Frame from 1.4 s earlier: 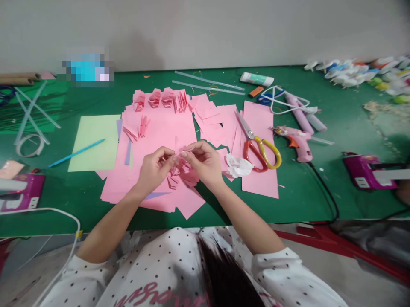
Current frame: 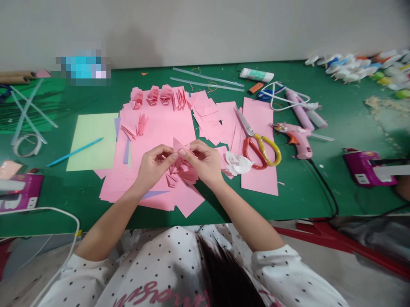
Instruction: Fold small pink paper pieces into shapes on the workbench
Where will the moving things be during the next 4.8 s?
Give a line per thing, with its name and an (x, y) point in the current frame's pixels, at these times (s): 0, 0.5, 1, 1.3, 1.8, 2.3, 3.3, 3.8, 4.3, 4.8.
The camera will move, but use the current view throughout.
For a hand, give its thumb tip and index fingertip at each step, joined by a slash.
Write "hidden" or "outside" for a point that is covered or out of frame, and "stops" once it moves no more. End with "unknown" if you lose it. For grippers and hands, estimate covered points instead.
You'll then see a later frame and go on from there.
small pink folded paper piece: (177, 148) (176, 149) (178, 152) (178, 151) (178, 151) (180, 153) (178, 153) (179, 156) stops
left hand: (181, 155)/(173, 160) (180, 155)/(173, 160) (179, 154)/(176, 161) (179, 154)/(177, 158) (181, 157)/(178, 161) (182, 160)/(178, 164) (180, 155)/(169, 162) (182, 157)/(173, 163) (184, 158)/(173, 165) (174, 147)/(177, 169)
right hand: (179, 151)/(185, 158) (178, 152)/(182, 158) (181, 149)/(186, 157) (180, 150)/(185, 157) (179, 151)/(183, 156) (178, 151)/(190, 159) (183, 148)/(183, 161) (176, 154)/(179, 157) (179, 151)/(180, 157) (180, 156)/(177, 159)

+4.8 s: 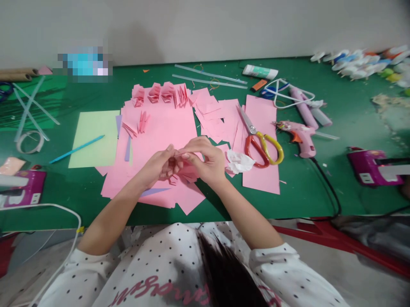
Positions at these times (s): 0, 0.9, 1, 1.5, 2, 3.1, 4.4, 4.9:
left hand: (175, 144)/(178, 166) (177, 151)/(172, 164) (177, 152)/(172, 165) (180, 156)/(178, 161) (183, 155)/(177, 162) (186, 156)/(175, 165) (183, 154)/(178, 161) (185, 157)/(178, 164)
right hand: (181, 153)/(178, 156) (183, 150)/(183, 149) (184, 150)/(185, 150) (185, 146)/(189, 147) (183, 147)/(187, 148) (180, 149)/(188, 158) stops

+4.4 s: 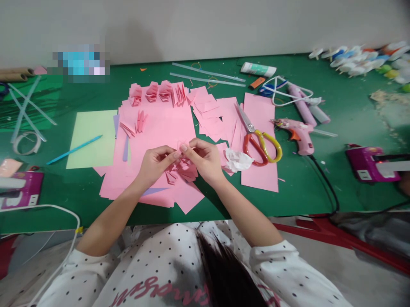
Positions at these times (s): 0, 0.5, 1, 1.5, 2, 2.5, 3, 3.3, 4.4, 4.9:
left hand: (181, 154)/(177, 161) (183, 157)/(176, 164) (183, 158)/(182, 164) (182, 159)/(178, 166) (182, 161)/(178, 167) (178, 152)/(174, 160) (177, 149)/(171, 152) (179, 152)/(171, 156) (184, 162)/(174, 168) (183, 159)/(173, 169)
right hand: (180, 147)/(186, 156) (176, 150)/(184, 158) (181, 148)/(186, 158) (177, 150)/(186, 158) (177, 153)/(183, 158) (177, 151)/(181, 155) (174, 155)/(182, 160) (174, 156)/(183, 162) (176, 152)/(186, 162) (177, 151)/(184, 162)

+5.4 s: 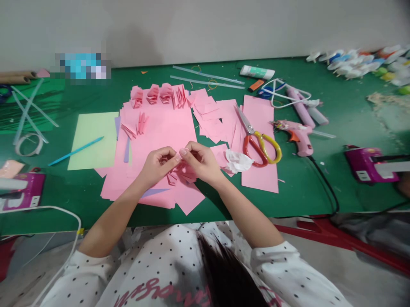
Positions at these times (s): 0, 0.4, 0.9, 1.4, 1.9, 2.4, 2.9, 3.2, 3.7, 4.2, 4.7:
small pink folded paper piece: (181, 156) (180, 155) (182, 152) (190, 152) (177, 153) (171, 149) (174, 150) (175, 145) (179, 148) (178, 148) (172, 141)
small pink folded paper piece: hidden hidden hidden hidden hidden (191, 151) (195, 150) (182, 149) (181, 149) hidden hidden
left hand: (184, 157)/(173, 166) (185, 156)/(171, 166) (184, 155)/(173, 165) (161, 151)/(171, 143) (172, 153)/(173, 152) (165, 148)/(167, 144) (171, 150)/(169, 152) (173, 149)/(170, 141) (178, 152)/(177, 149) (177, 152)/(176, 149) (171, 147)/(167, 143)
right hand: (179, 151)/(185, 160) (179, 149)/(185, 158) (185, 143)/(189, 155) (195, 144)/(195, 148) (181, 150)/(183, 152) (192, 146)/(187, 146) (197, 147)/(202, 149) (188, 148)/(187, 149) (184, 146)/(183, 140) (180, 148)/(180, 142) (174, 161)/(177, 161)

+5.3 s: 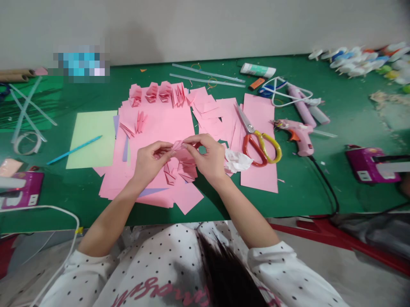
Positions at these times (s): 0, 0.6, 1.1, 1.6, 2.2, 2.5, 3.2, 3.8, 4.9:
small pink folded paper piece: (177, 146) (173, 142) (175, 143) (179, 147) (174, 142) (174, 141) (179, 147) (168, 137) (176, 144)
small pink folded paper piece: hidden (190, 147) (190, 154) (182, 149) hidden hidden hidden hidden hidden
left hand: (176, 153)/(174, 148) (174, 148)/(168, 146) (176, 149)/(170, 147) (177, 154)/(174, 149) (175, 148)/(170, 146) (175, 148)/(168, 145) (179, 154)/(174, 149) (167, 143)/(162, 140) (177, 152)/(173, 147)
right hand: (186, 143)/(184, 144) (184, 152)/(187, 141) (189, 154)/(195, 156) (185, 147)/(187, 146) (178, 161)/(185, 149) (181, 160)/(187, 161) (184, 145)/(192, 146) (168, 169)/(170, 165) (184, 144)/(179, 147)

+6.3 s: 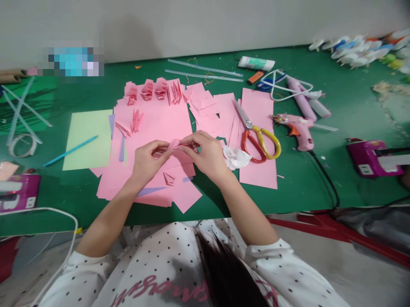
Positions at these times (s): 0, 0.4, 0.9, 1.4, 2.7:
small pink folded paper piece: (168, 179) (168, 179) (169, 177) (175, 146) (173, 148)
left hand: (177, 151)/(171, 147) (174, 149)/(169, 145) (169, 145)/(164, 142) (174, 148)/(166, 145) (174, 150)/(168, 154)
right hand: (180, 147)/(182, 146) (177, 146)/(186, 141) (168, 176)/(168, 179) (177, 146)/(177, 144) (182, 145)/(178, 148)

